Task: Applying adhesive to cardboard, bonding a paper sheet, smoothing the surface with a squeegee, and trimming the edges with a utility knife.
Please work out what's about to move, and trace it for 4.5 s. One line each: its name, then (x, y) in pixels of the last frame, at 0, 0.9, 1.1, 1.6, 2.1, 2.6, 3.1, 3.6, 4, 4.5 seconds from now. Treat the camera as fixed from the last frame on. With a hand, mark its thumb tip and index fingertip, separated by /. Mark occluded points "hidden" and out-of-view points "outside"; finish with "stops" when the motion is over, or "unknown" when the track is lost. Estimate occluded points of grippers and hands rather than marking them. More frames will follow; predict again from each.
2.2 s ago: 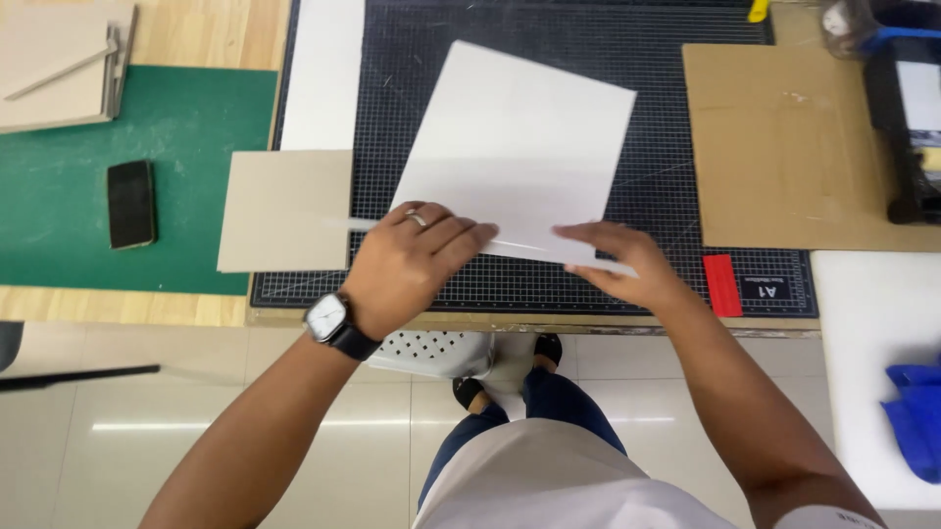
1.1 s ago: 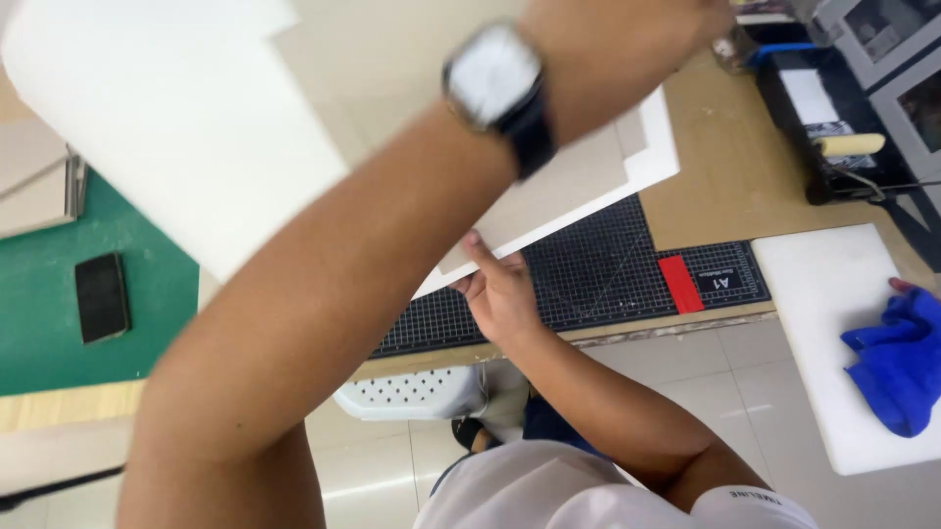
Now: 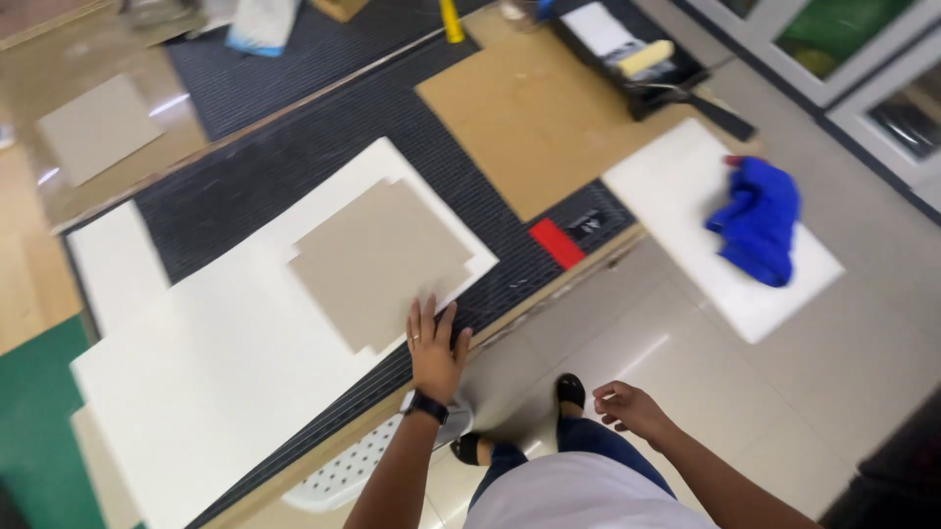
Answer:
grey cardboard bonded to white paper: (368, 272) (582, 199) hidden hidden hidden hidden hidden hidden hidden hidden
left hand: (467, 329)/(455, 305) (635, 212)/(644, 223) (726, 106)/(732, 104) (834, 61)/(826, 49) outside outside outside outside outside outside
right hand: (594, 401)/(594, 400) (873, 289)/(866, 304) (895, 241)/(920, 270) outside outside outside outside outside outside outside

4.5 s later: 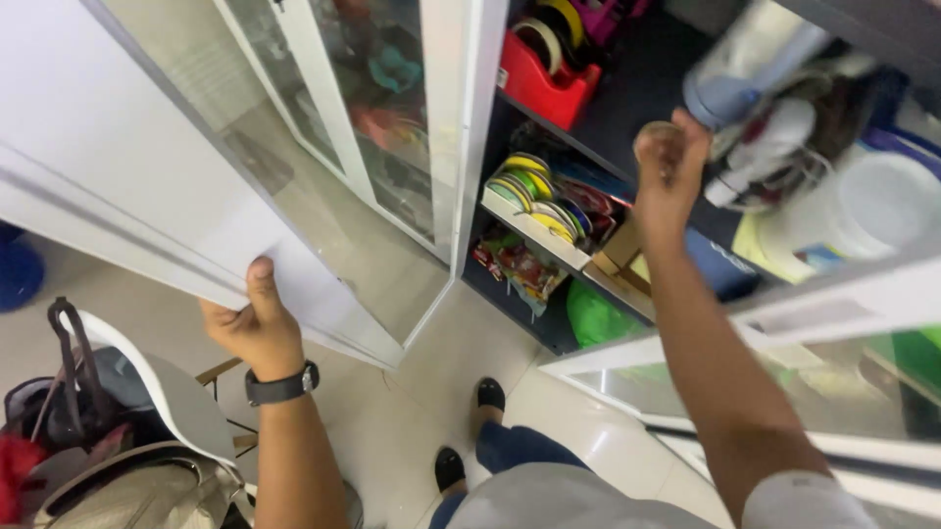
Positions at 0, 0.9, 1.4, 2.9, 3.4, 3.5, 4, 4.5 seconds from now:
pink tape dispenser: (606, 15) (625, 10) (655, 36) (522, 489) (437, 478) (448, 471) (493, 415) (448, 498)
white-framed glass cabinet door with handle and lock: (779, 360) (779, 360) (779, 360) (779, 360) (881, 384) (887, 392) (917, 342) (828, 342)
white-framed glass cabinet door: (279, 176) (255, 165) (267, 155) (590, 220) stops
left hand: (263, 248)/(245, 264) (165, 237)/(154, 244) (195, 219)/(194, 217) (462, 466)/(519, 439) (366, 495)/(460, 439) (376, 479)/(468, 433) (427, 426)/(494, 394) outside/(455, 453)
right hand: (640, 132)/(674, 110) outside outside outside/(583, 476) (714, 358)/(695, 350) (717, 348)/(687, 347) (721, 300)/(700, 295) (733, 287)/(734, 285)

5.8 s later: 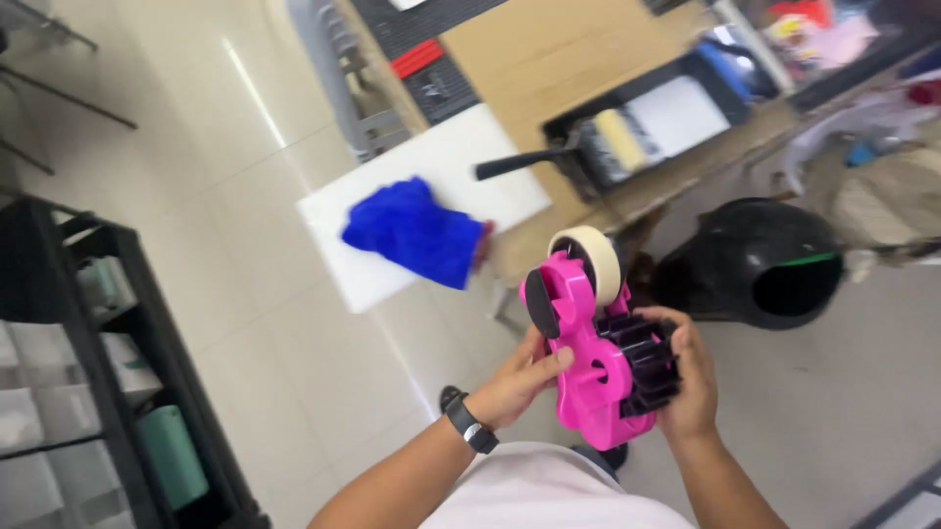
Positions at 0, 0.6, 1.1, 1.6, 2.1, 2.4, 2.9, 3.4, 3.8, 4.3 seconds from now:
pink tape dispenser: (600, 341) (443, 106) (384, 39) outside outside outside outside stops
blue utility knife: (720, 66) (720, 66) (720, 66) (720, 66) (720, 66) (720, 66) (720, 66) (720, 66) (715, 81) outside
left hand: (569, 355)/(576, 312) (265, 179)/(277, 174) unknown
right hand: (683, 331)/(647, 316) (485, 80)/(480, 83) (407, 25)/(407, 33) outside outside outside outside (704, 62)/(729, 36) (710, 90)/(719, 76) outside

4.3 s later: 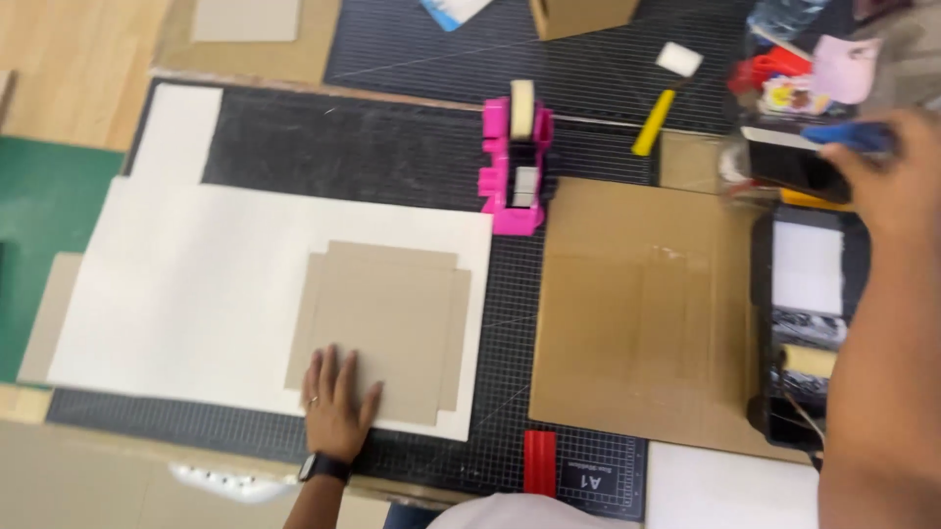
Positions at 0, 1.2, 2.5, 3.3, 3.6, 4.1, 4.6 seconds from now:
grey cardboard bonded to white paper: (368, 329) (368, 329) (229, 479) (243, 388) (321, 349) (300, 343) (311, 315)
blue utility knife: (853, 137) (410, 287) (263, 251) (559, 517) (559, 472) (450, 418) (406, 338)
left hand: (378, 387)/(352, 353) (292, 458)/(289, 434) outside (187, 350)/(208, 324) (293, 287)/(299, 252) (373, 405)/(368, 350) (370, 410)/(380, 345)
right hand: (825, 149)/(854, 145) (402, 313)/(428, 310) (242, 284)/(273, 263) (507, 465)/(524, 489) (518, 476)/(548, 492) (439, 448)/(458, 411) (407, 354)/(417, 342)

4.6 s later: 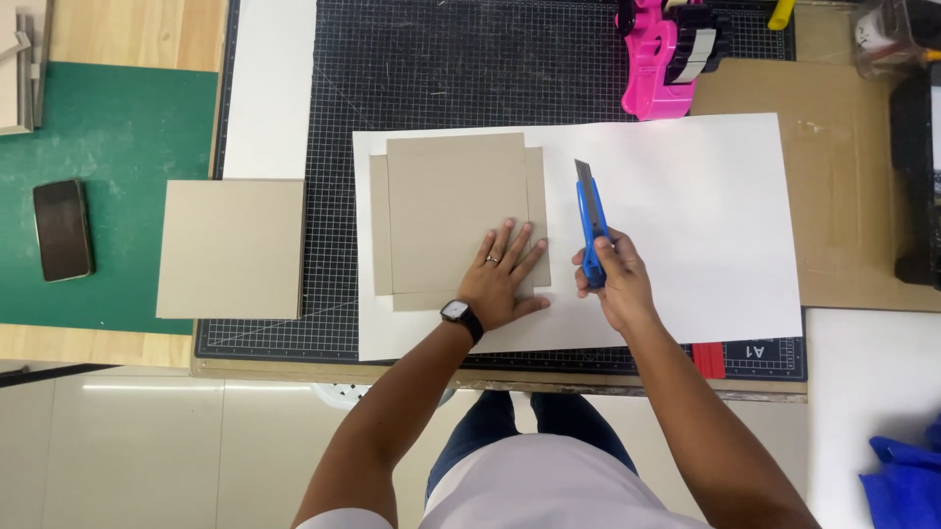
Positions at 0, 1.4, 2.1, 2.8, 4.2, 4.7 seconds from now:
blue utility knife: (591, 225) (552, 186) (546, 182) (550, 235) (565, 384) (626, 300)
left hand: (551, 304)/(545, 243) (535, 216)/(532, 186) (536, 219)/(532, 188) (536, 219)/(533, 188) (535, 216)/(532, 188) (428, 259)/(410, 237)
right hand: (601, 238)/(594, 231) (550, 209)/(560, 175) (545, 209)/(549, 177) (547, 263)/(552, 229) (561, 421)/(571, 381) (601, 324)/(617, 295)

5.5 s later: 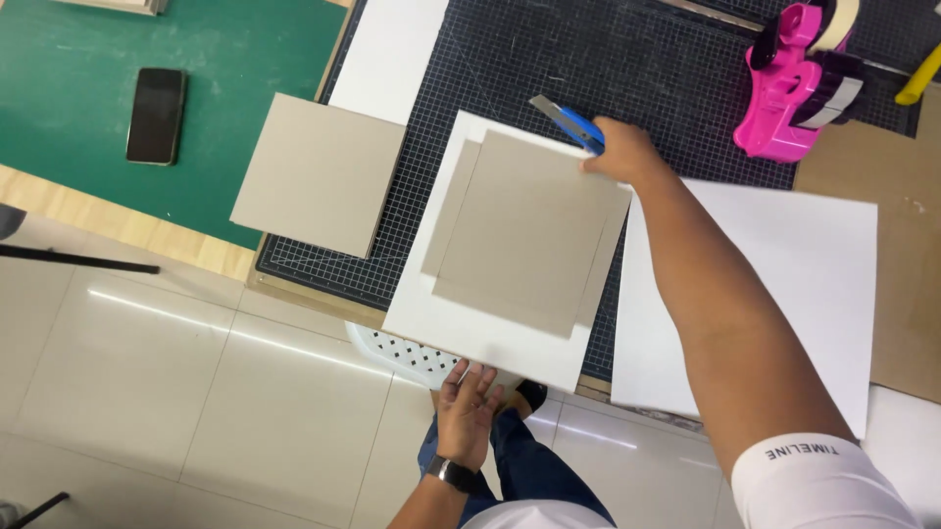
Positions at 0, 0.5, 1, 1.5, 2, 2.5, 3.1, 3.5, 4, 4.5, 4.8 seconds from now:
grey cardboard bonded to white paper: (518, 242) (491, 261) (538, 147) (586, 130) (573, 181) (566, 181) (566, 181) (566, 181) (566, 181) (569, 174) (577, 172)
white paper offcut: (757, 301) (757, 301) (669, 353) (588, 352) (384, 236) (368, 246) (368, 246) (368, 246) (368, 244) (341, 168) (337, 135)
blue utility knife: (573, 125) (587, 158) (718, 120) (758, 135) (633, 269) (555, 315) (539, 299) (549, 320) (624, 309) (645, 175) (651, 214)
left hand: (476, 369)/(465, 364) (436, 342)/(424, 335) (570, 457)/(566, 420) (476, 324)/(471, 305) (404, 120)/(407, 84) (506, 259)/(508, 223) (508, 259)/(509, 223) (506, 259)/(508, 223) (451, 355)/(439, 284) (330, 290)/(351, 266) (306, 240)/(326, 223)
right hand: (577, 168)/(591, 149) (586, 209)/(588, 179) (661, 160)/(694, 135) (693, 153)/(729, 142) (588, 264)/(617, 270) (557, 338)/(561, 296) (547, 332)/(542, 295) (566, 366)/(558, 328) (609, 311)/(613, 304) (632, 198)/(652, 184) (646, 235)/(662, 211)

